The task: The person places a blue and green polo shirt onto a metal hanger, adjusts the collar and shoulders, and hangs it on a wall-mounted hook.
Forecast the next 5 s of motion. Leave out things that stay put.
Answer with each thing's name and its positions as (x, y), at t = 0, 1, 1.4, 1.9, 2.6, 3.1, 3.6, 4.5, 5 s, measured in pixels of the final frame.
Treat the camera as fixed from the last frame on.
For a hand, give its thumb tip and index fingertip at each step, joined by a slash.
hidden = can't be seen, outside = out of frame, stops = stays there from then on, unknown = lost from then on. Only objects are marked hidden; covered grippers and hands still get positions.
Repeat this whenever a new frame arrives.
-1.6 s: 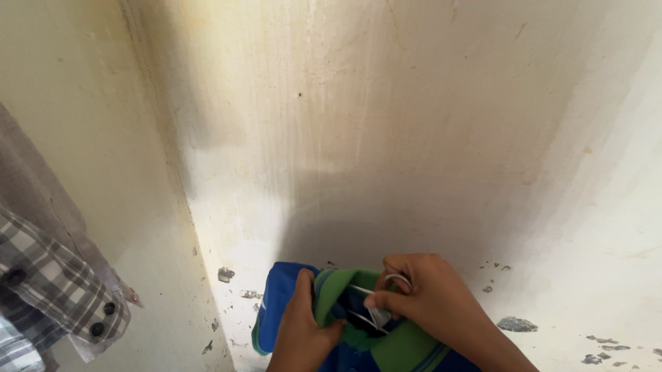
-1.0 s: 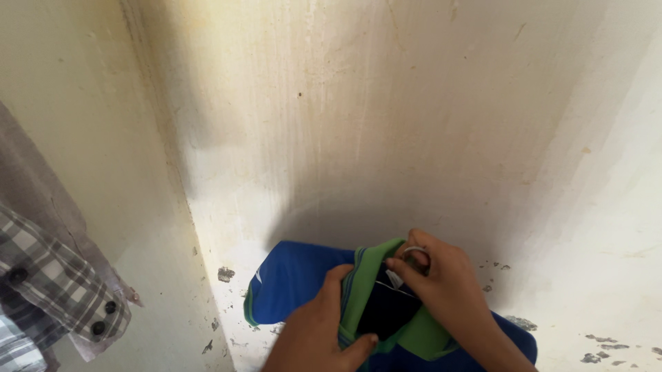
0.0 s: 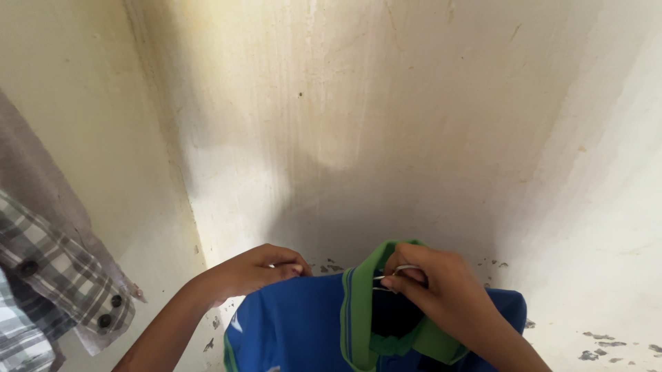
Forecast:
blue and green polo shirt: (383, 341) (381, 333) (386, 340) (375, 330) (383, 330) (377, 324) (372, 328) (377, 334) (383, 326)
metal wire hanger: (395, 281) (394, 277) (399, 284) (407, 277) (403, 275) (392, 263) (385, 256) (387, 266) (402, 255)
left hand: (299, 271)/(305, 281) (309, 287)/(308, 288) (315, 288)/(313, 289) (325, 304)/(319, 301) (339, 293)/(339, 275) (341, 267)/(339, 260) (334, 263)/(331, 260) (331, 267)/(326, 260) (292, 261)/(286, 262)
right hand: (381, 280)/(389, 276) (391, 279)/(398, 270) (394, 285)/(403, 279) (401, 271)/(422, 276) (394, 263)/(415, 265) (421, 252)/(429, 219) (416, 260)/(415, 236) (397, 264)/(395, 235) (414, 251)/(417, 222)

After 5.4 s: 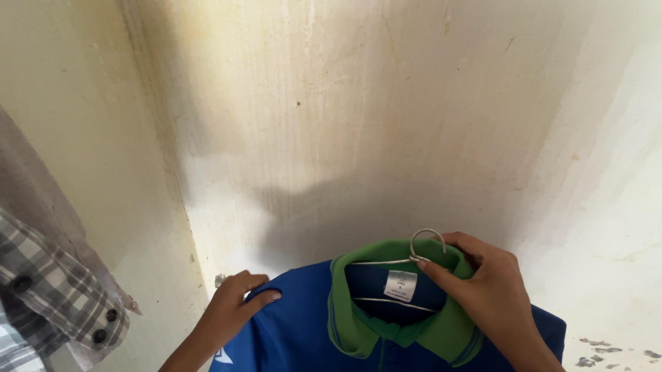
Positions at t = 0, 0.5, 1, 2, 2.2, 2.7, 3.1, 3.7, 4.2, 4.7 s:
blue and green polo shirt: (383, 336) (385, 330) (381, 323) (364, 308) (341, 294) (326, 282) (340, 277) (331, 275) (353, 283) (366, 280)
metal wire hanger: (409, 268) (418, 261) (414, 252) (377, 230) (346, 207) (322, 194) (328, 189) (335, 195) (359, 197) (371, 197)
left hand: (278, 294)/(271, 285) (232, 302)/(225, 290) (206, 285)/(219, 270) (327, 229)/(305, 230) (295, 205)/(275, 210) (272, 211)/(260, 219) (272, 207)/(271, 212) (276, 204)/(271, 212) (295, 204)/(287, 202) (316, 231)/(313, 229)
right hand: (419, 262)/(428, 245) (432, 257)/(438, 243) (428, 248)/(436, 241) (414, 224)/(411, 225) (419, 234)/(417, 235) (441, 230)/(446, 225) (471, 210)/(475, 211) (454, 208)/(438, 199) (395, 196)/(403, 204) (406, 197)/(424, 205)

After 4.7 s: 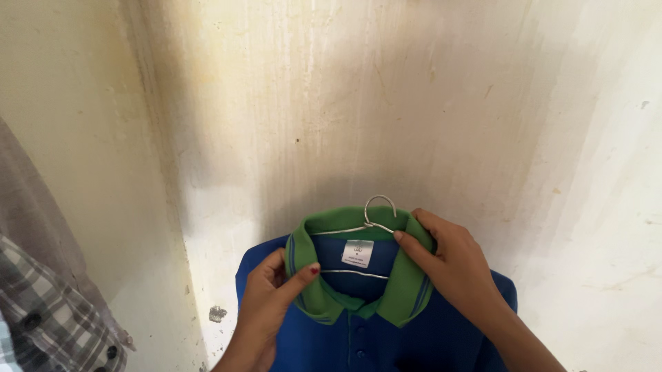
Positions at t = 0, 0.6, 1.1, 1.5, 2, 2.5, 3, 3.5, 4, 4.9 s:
blue and green polo shirt: (362, 315) (357, 324) (367, 322) (371, 319) (372, 316) (369, 320) (367, 319) (364, 320) (363, 323) (359, 331)
metal wire hanger: (366, 235) (367, 243) (375, 244) (383, 239) (384, 237) (381, 241) (380, 241) (377, 244) (379, 247) (382, 256)
left hand: (315, 267)/(312, 265) (293, 244)/(299, 244) (305, 261)/(310, 261) (322, 292)/(327, 283) (322, 302)/(326, 295) (308, 277)/(318, 257) (296, 257)/(298, 242) (298, 258)/(299, 242) (293, 248)/(294, 244) (292, 253)/(290, 242)
right hand: (398, 235)/(415, 242) (393, 249)/(397, 244) (394, 242)/(403, 242) (402, 237)/(410, 239) (403, 236)/(410, 238) (404, 242)/(408, 238) (403, 243)/(406, 237) (401, 245)/(403, 240) (400, 249)/(398, 238) (394, 260)/(393, 243)

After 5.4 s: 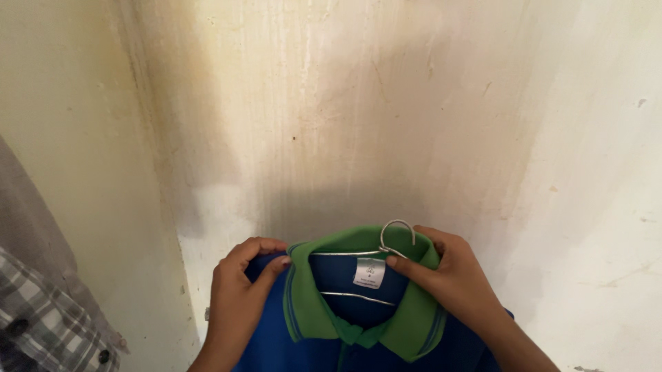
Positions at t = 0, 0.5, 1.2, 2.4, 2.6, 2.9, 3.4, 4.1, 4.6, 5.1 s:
blue and green polo shirt: (360, 335) (364, 334) (368, 332) (379, 322) (381, 324) (383, 324) (387, 323) (385, 314) (391, 320) (389, 327)
metal wire hanger: (380, 258) (386, 257) (389, 259) (404, 247) (405, 247) (406, 246) (411, 245) (413, 237) (409, 240) (406, 248)
left hand: (286, 259)/(284, 249) (264, 269)/(255, 264) (243, 287)/(241, 272) (179, 312)/(167, 315) (183, 316)/(171, 322) (180, 321)/(178, 324) (176, 314)/(171, 315) (185, 313)/(178, 292) (274, 274)/(271, 243) (318, 262)/(310, 262)
right hand: (392, 263)/(393, 252) (398, 259)/(401, 255) (403, 261)/(408, 256) (418, 243)/(429, 226) (417, 243)/(428, 227) (418, 242)/(431, 226) (424, 242)/(441, 219) (427, 234)/(429, 192) (422, 236)/(430, 192) (422, 242)/(432, 203)

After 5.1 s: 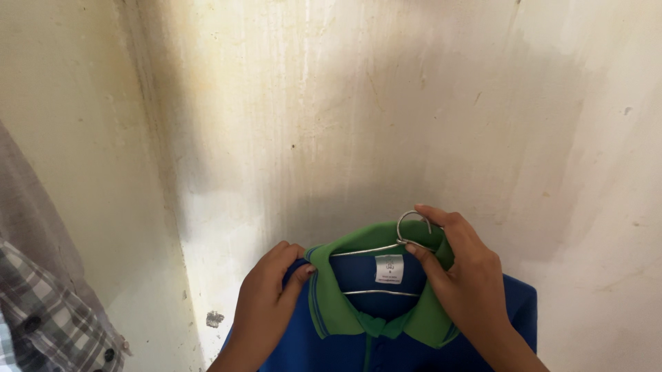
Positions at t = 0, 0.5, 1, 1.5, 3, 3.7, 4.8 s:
blue and green polo shirt: (381, 329) (372, 332) (373, 329) (378, 336) (458, 301) (485, 258) (492, 169)
metal wire hanger: (397, 252) (388, 255) (386, 252) (392, 256) (483, 195) (509, 137) (536, 0)
left hand: (313, 266)/(305, 266) (302, 265)/(297, 268) (298, 267)/(296, 271) (299, 269)/(296, 273) (325, 226)/(313, 214) (287, 221)/(351, 151) (330, 129)/(347, 41)
right hand: (412, 246)/(421, 209) (415, 254)/(414, 219) (420, 251)/(409, 212) (438, 257)/(423, 232) (512, 191)/(510, 117) (539, 136)/(539, 46) (550, 13)/outside

